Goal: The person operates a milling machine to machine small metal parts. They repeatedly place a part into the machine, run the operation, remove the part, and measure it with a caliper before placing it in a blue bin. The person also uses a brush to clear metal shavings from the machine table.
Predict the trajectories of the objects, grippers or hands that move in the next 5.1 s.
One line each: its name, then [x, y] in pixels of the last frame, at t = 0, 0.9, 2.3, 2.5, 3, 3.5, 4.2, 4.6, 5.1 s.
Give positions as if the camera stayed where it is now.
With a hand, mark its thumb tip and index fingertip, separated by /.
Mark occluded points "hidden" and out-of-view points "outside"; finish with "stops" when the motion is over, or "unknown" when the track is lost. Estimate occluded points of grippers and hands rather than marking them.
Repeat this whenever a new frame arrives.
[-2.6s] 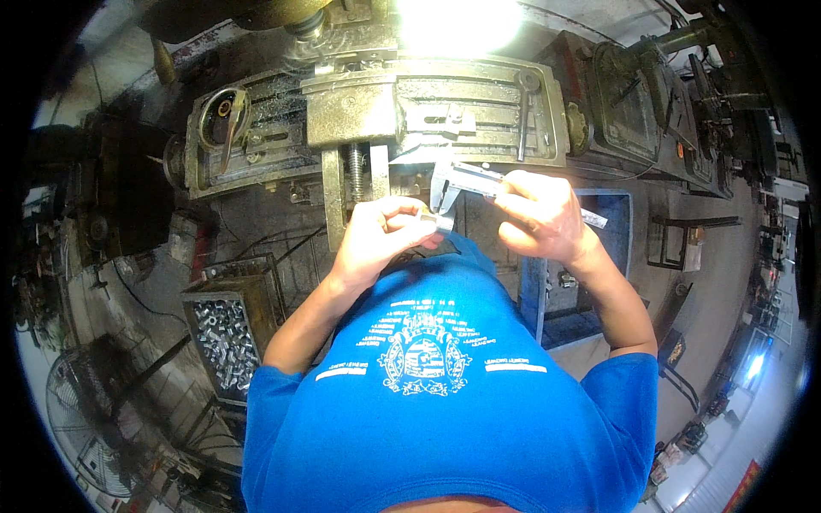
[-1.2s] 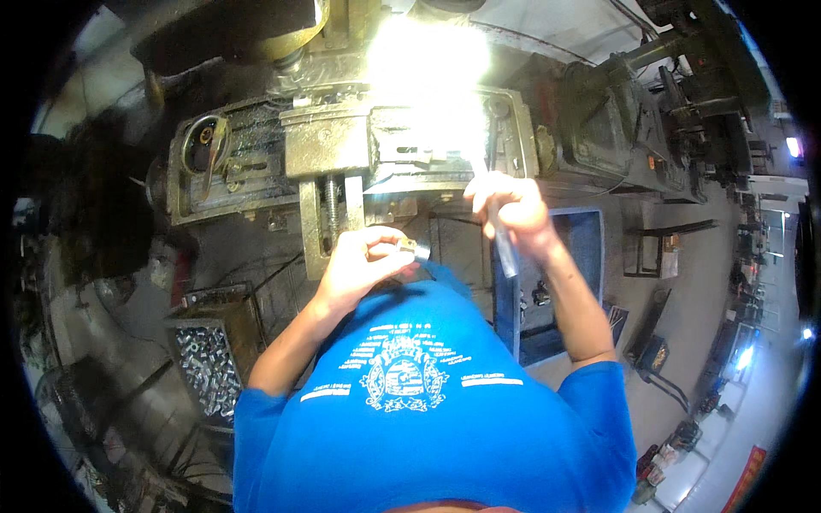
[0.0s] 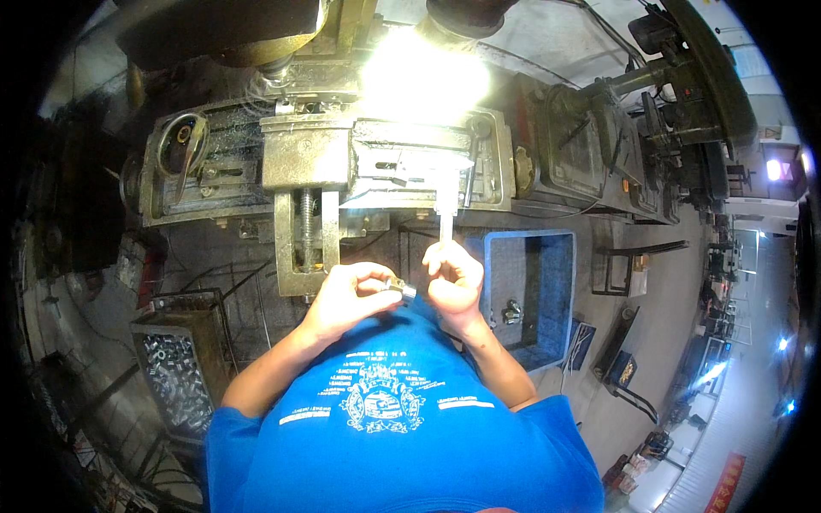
steel vernier caliper: [446, 212] [447, 211] [441, 159] [443, 171] stops
small shiny metal part: [402, 287] [401, 284] [383, 277] [393, 270] [410, 275] [400, 270] [382, 272] [399, 272] [403, 279]
left hand: [395, 295]/[398, 282] [394, 293]/[397, 280] [378, 285]/[378, 265] [388, 282]/[390, 264] [404, 288]/[407, 265] [394, 284]/[397, 262] [379, 287]/[380, 266] [394, 287]/[396, 265] [395, 295]/[398, 270]
right hand: [434, 279]/[436, 273] [435, 277]/[437, 272] [430, 187]/[436, 173] [458, 244]/[455, 226] [433, 321]/[422, 298] [469, 259]/[459, 241] [485, 207]/[490, 190] [482, 204]/[485, 192] [488, 284]/[468, 253]

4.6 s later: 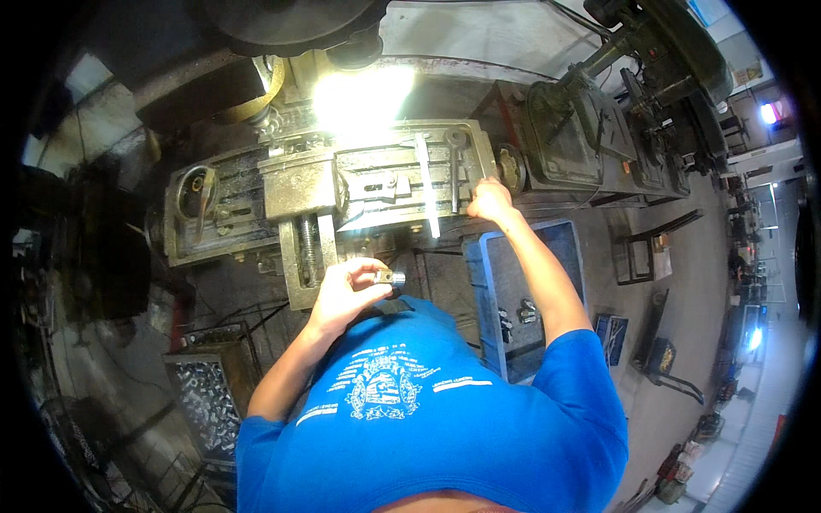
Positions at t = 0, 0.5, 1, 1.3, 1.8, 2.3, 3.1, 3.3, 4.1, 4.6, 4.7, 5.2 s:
small shiny metal part: [391, 277] [394, 282] [398, 294] [393, 295] [396, 297] [393, 297] [375, 289] [374, 287] [360, 277] [351, 266] [350, 265] [349, 252]
small metal gauge pin: hidden [448, 241] [403, 293] [398, 294] [398, 292] [389, 282] [373, 272] [371, 271] [354, 260] [344, 246] [343, 244] [363, 236]
left hand: [388, 291]/[389, 271] [389, 298]/[389, 275] [398, 310]/[397, 285] [396, 312]/[393, 289] [396, 309]/[395, 291] [381, 296]/[393, 286] [354, 277]/[384, 275] [354, 275]/[382, 272] [337, 271]/[366, 262] [325, 252]/[346, 240] [324, 249]/[343, 238] [328, 241]/[349, 231]
right hand: [475, 210]/[477, 199] [475, 276]/[451, 250] [437, 329]/[413, 296] [432, 326]/[410, 297] [442, 312]/[408, 296] [437, 311]/[389, 267] [422, 308]/[376, 258] [416, 314]/[376, 256] [398, 291]/[355, 252] [387, 277]/[348, 237] [388, 276]/[348, 232] [411, 280]/[379, 233]

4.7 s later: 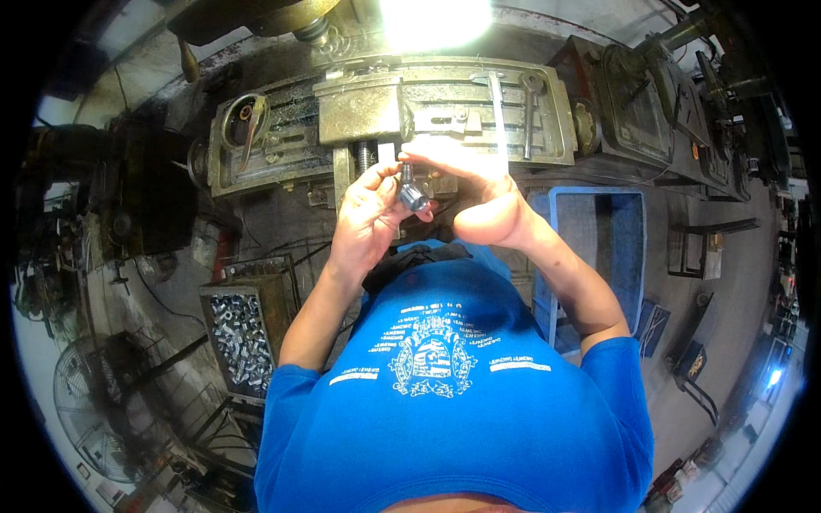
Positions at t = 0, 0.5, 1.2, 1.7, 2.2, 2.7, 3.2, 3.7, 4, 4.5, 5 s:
small shiny metal part: [412, 196] [411, 183] [418, 184] [434, 160] [442, 158] [448, 162] [445, 159] [457, 164] [463, 165] [461, 174] [481, 205]
small metal gauge pin: [407, 172] [429, 167] [423, 170] [446, 151] [453, 156] [457, 156] [460, 155] [473, 149] [473, 156] hidden hidden
left hand: [384, 176]/[406, 166] [388, 168]/[413, 161] [402, 167]/[424, 164] [426, 139]/[438, 146] [441, 131]/[455, 146] [440, 135]/[452, 150] [440, 137]/[453, 156] [452, 140]/[463, 149] [458, 140]/[466, 148] [457, 154]/[461, 160] [481, 190]/[479, 185]
right hand: [454, 213]/[413, 158] [478, 222]/[447, 165] [465, 221]/[431, 164] [482, 202]/[462, 148] [485, 209]/[471, 154] unknown

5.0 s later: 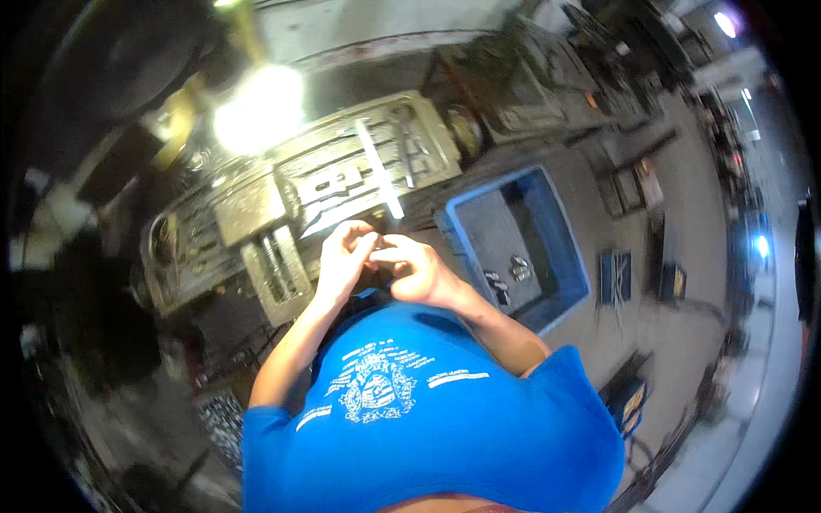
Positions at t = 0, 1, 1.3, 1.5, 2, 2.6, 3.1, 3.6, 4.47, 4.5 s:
small shiny metal part: hidden hidden hidden hidden hidden [232, 399] [280, 303] [230, 267] [235, 174] [234, 175]
left hand: [374, 236]/[372, 232] [298, 289]/[299, 272] [271, 330]/[271, 319] [242, 379]/[239, 370] [256, 416]/[247, 407] [232, 404]/[228, 401] [276, 314]/[274, 300] [220, 272]/[224, 266] [223, 180]/[227, 172] [224, 180]/[227, 172]
right hand: [399, 284]/[373, 258] [513, 246]/[522, 241] [524, 228]/[527, 227] [511, 195]/[509, 191] [451, 272]/[440, 254] [445, 276]/[434, 260] [321, 327]/[283, 322] [324, 292]/[303, 267] [412, 321]/[400, 299] [412, 321]/[400, 298]

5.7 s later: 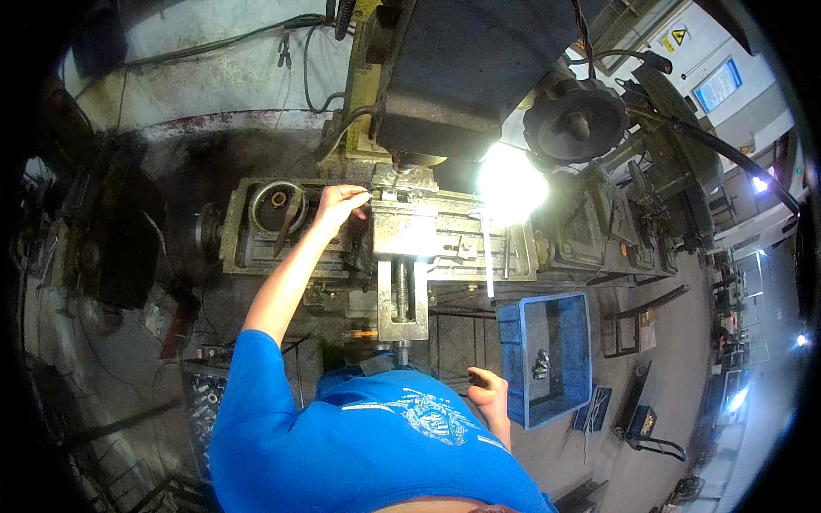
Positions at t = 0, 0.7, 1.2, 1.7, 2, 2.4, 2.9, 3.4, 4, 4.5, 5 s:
wooden-handled brush: [286, 223] [286, 223] [286, 223] [286, 223] [286, 223] [286, 223] [286, 223] [286, 223] [286, 223] [280, 221] [353, 200]
left hand: [366, 194]/[368, 191] [364, 193]/[366, 191] [365, 190]/[367, 190] [371, 190]/[373, 190] [370, 191]/[370, 195] [369, 193]/[369, 194] [370, 193]/[369, 194] [367, 193]/[366, 194] [303, 210]/[298, 201] [280, 239]/[274, 220] [339, 211]/[343, 202]

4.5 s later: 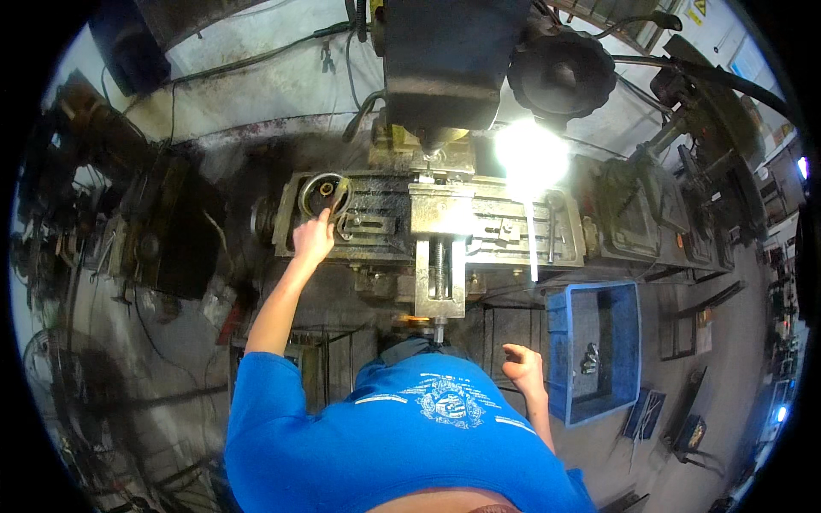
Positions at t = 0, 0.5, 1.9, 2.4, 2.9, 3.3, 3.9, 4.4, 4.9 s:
wooden-handled brush: [331, 209] [396, 186] [336, 203] stops
long black feed lever: [712, 76] [712, 76] [712, 76] [712, 76] [754, 180] [644, 223] [650, 226] [627, 236] [625, 239]
left hand: [330, 226]/[325, 209] [382, 196]/[387, 189] [396, 210]/[397, 185] [413, 202]/[418, 179] [409, 201]/[417, 178] [411, 201]/[418, 179] [406, 200]/[414, 179] [402, 201]/[411, 181] [402, 205]/[408, 183]
right hand: [508, 364]/[507, 346] [508, 367]/[507, 349] [615, 315]/[615, 282] [777, 285]/[796, 232] unknown

